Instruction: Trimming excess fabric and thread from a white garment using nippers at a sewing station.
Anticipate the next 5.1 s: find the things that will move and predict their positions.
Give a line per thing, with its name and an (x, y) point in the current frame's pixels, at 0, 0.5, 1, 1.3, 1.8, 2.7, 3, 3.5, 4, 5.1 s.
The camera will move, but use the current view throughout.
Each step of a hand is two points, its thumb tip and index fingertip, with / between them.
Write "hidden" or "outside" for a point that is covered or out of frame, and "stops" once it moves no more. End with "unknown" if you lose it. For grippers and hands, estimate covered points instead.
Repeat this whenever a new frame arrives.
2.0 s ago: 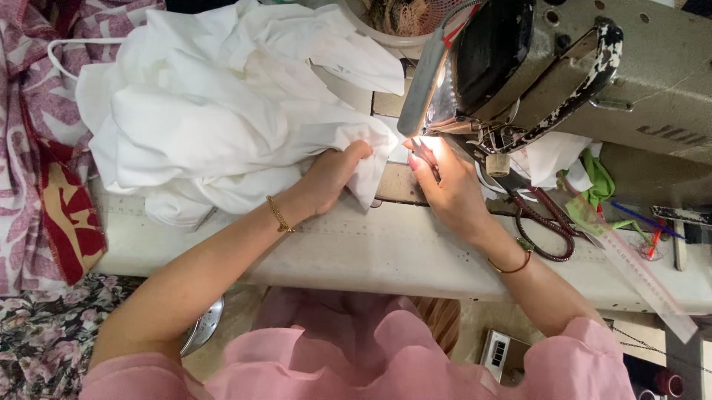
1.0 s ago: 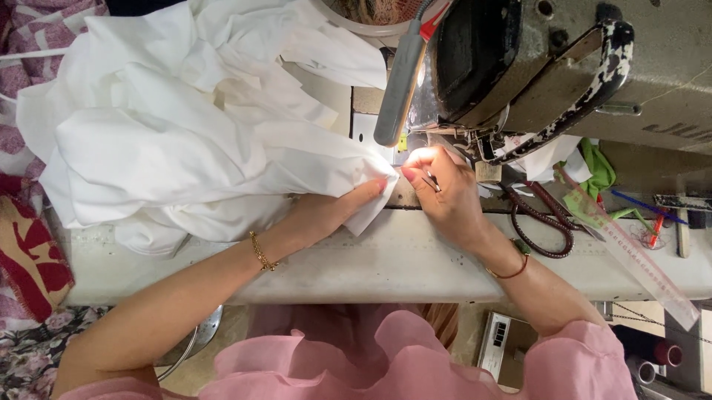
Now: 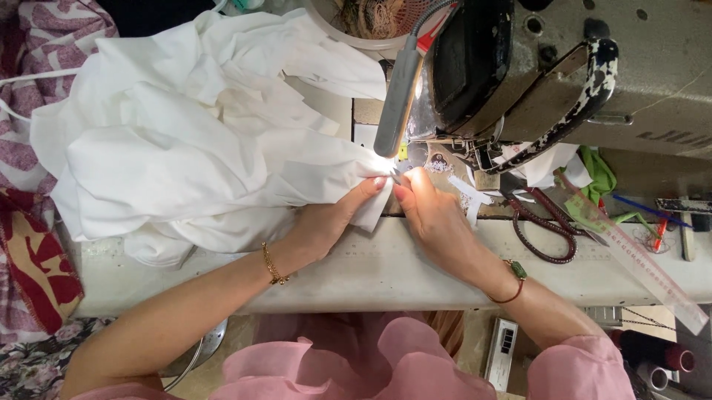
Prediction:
metal thread nippers: (404, 181) (401, 181) (414, 178) (425, 195) (448, 194) (411, 187) (410, 186) (410, 187) (431, 205) (445, 201)
left hand: (377, 182)/(383, 183) (379, 185)/(385, 184) (376, 184)/(379, 179) (382, 194)/(388, 192) (383, 197)/(387, 195) (381, 188)/(387, 183) (383, 191)/(389, 185) (386, 194)/(393, 188) (384, 201)/(384, 201) (390, 191)/(385, 202)
right hand: (400, 188)/(407, 188) (399, 189)/(408, 191) (408, 187)/(416, 185) (397, 191)/(404, 178) (423, 179)/(432, 174) (400, 194)/(410, 189) (399, 192)/(408, 192) (401, 191)/(404, 196) (401, 194)/(407, 186) (414, 189)/(425, 189)

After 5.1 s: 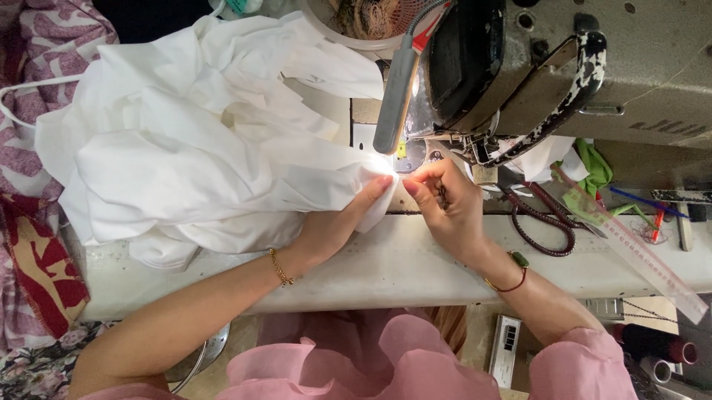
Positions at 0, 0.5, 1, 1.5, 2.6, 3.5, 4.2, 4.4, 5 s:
metal thread nippers: (439, 194) (451, 186) (454, 181) (428, 183) (441, 188) (408, 192) (403, 184) (403, 183) (430, 195)
left hand: (385, 186)/(381, 198) (381, 189)/(387, 188) (388, 196)/(386, 200) (382, 185)/(389, 187) (393, 199)/(393, 194) (377, 180)/(385, 197) (387, 190)/(390, 188) (386, 192)/(390, 189) (385, 185)/(381, 199)
right hand: (409, 184)/(419, 184) (424, 170)/(432, 169) (430, 165)/(436, 171) (417, 186)/(415, 176) (410, 181)/(419, 184) (401, 197)/(410, 200) (400, 191)/(411, 198) (400, 190)/(409, 198) (396, 202)/(416, 188)

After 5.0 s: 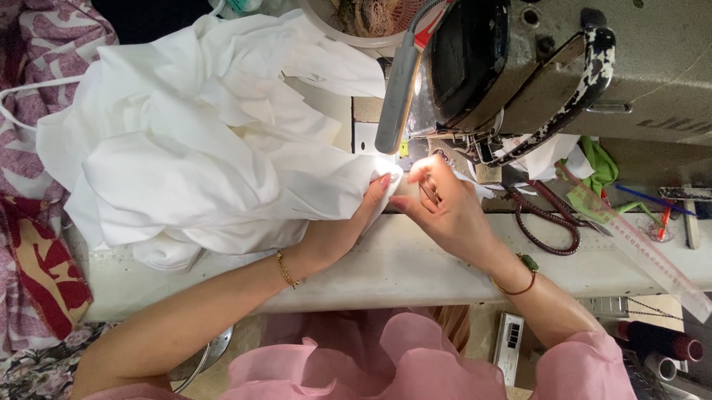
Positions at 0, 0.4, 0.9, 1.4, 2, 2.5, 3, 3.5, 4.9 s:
metal thread nippers: (429, 192) (440, 185) (451, 181) (446, 177) (406, 183) (402, 182) (401, 181) (401, 180) (440, 183)
left hand: (384, 182)/(381, 196) (392, 189)/(392, 191) (386, 189)/(387, 203) (384, 180)/(370, 212) (378, 175)/(385, 188) (387, 181)/(389, 195) (387, 185)/(389, 191) (387, 187)/(390, 193) (389, 190)/(388, 188)
right hand: (395, 200)/(415, 185) (409, 177)/(413, 178) (423, 165)/(429, 166) (423, 168)/(430, 165) (401, 191)/(412, 183) (403, 188)/(409, 192) (402, 187)/(409, 192) (399, 187)/(405, 194) (415, 172)/(421, 174)

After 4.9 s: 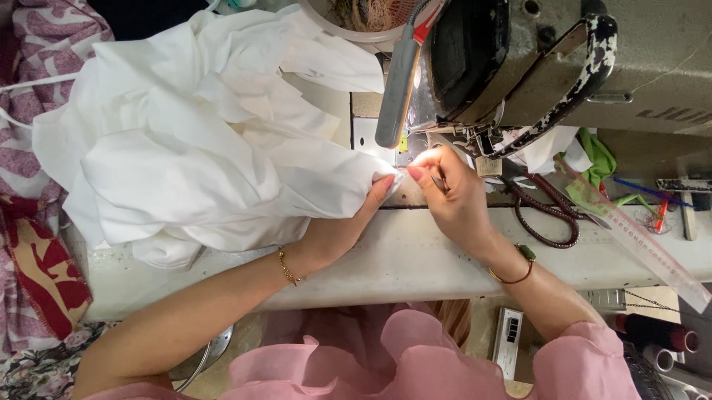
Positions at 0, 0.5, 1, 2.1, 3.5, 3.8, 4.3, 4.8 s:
metal thread nippers: (439, 181) (412, 177) (398, 172) (401, 169) (412, 182) (428, 185) (446, 176) (438, 173)
left hand: (388, 188)/(387, 185) (379, 172)/(381, 183) (380, 174)/(389, 178) (385, 179)/(389, 186) (380, 176)/(385, 185) (385, 182)/(385, 195) (384, 182)/(379, 206) (381, 173)/(385, 183)
right hand: (415, 170)/(421, 172) (406, 185)/(411, 177) (397, 181)/(404, 184) (400, 174)/(398, 180) (396, 184)/(413, 190) (402, 178)/(403, 168) (423, 161)/(427, 162) (418, 165)/(425, 162)

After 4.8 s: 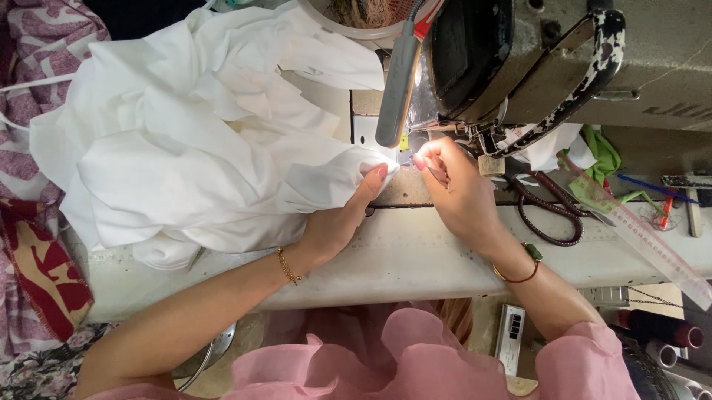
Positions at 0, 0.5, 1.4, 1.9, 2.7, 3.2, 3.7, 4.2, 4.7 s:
metal thread nippers: (439, 171) (432, 184) (431, 169) (432, 185) (410, 181) (422, 166) (434, 188) (432, 191) (443, 177)
left hand: (382, 172)/(386, 182) (384, 176)/(383, 196) (389, 181)/(386, 193) (390, 186)/(392, 188) (384, 182)/(389, 193) (386, 182)/(372, 210) (392, 190)/(392, 185) (391, 189)/(393, 185) (391, 192)/(389, 191)
right hand: (419, 163)/(426, 161) (412, 183)/(416, 168) (413, 171)/(429, 152) (411, 181)/(417, 169) (399, 185)/(415, 182) (419, 169)/(421, 173) (408, 181)/(415, 177) (400, 184)/(410, 172) (416, 169)/(426, 171)

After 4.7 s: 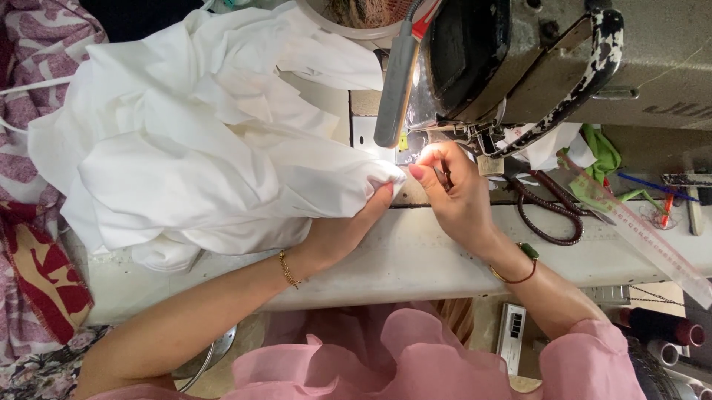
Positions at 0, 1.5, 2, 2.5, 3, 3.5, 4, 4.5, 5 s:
white garment: (205, 140) (207, 141) (206, 139) (205, 139) (205, 140) (207, 139) (207, 140) (196, 137) (232, 149)
metal thread nippers: (443, 176) (402, 174) (400, 171) (405, 168) (433, 189) (445, 180) (440, 179) (437, 155) (430, 197)
left hand: (391, 191)/(389, 190) (376, 169)/(385, 187) (380, 171)/(387, 192) (379, 179)/(387, 190) (391, 186)/(385, 196) (392, 190)/(389, 195) (385, 177)/(369, 215) (410, 237)/(419, 226) (407, 189)/(410, 181)
right hand: (416, 167)/(426, 170) (396, 183)/(408, 183) (397, 181)/(406, 178) (404, 174)/(409, 177) (406, 178)/(415, 173) (422, 164)/(428, 162) (415, 179)/(422, 167) (431, 159)/(422, 153) (449, 170)/(443, 161)

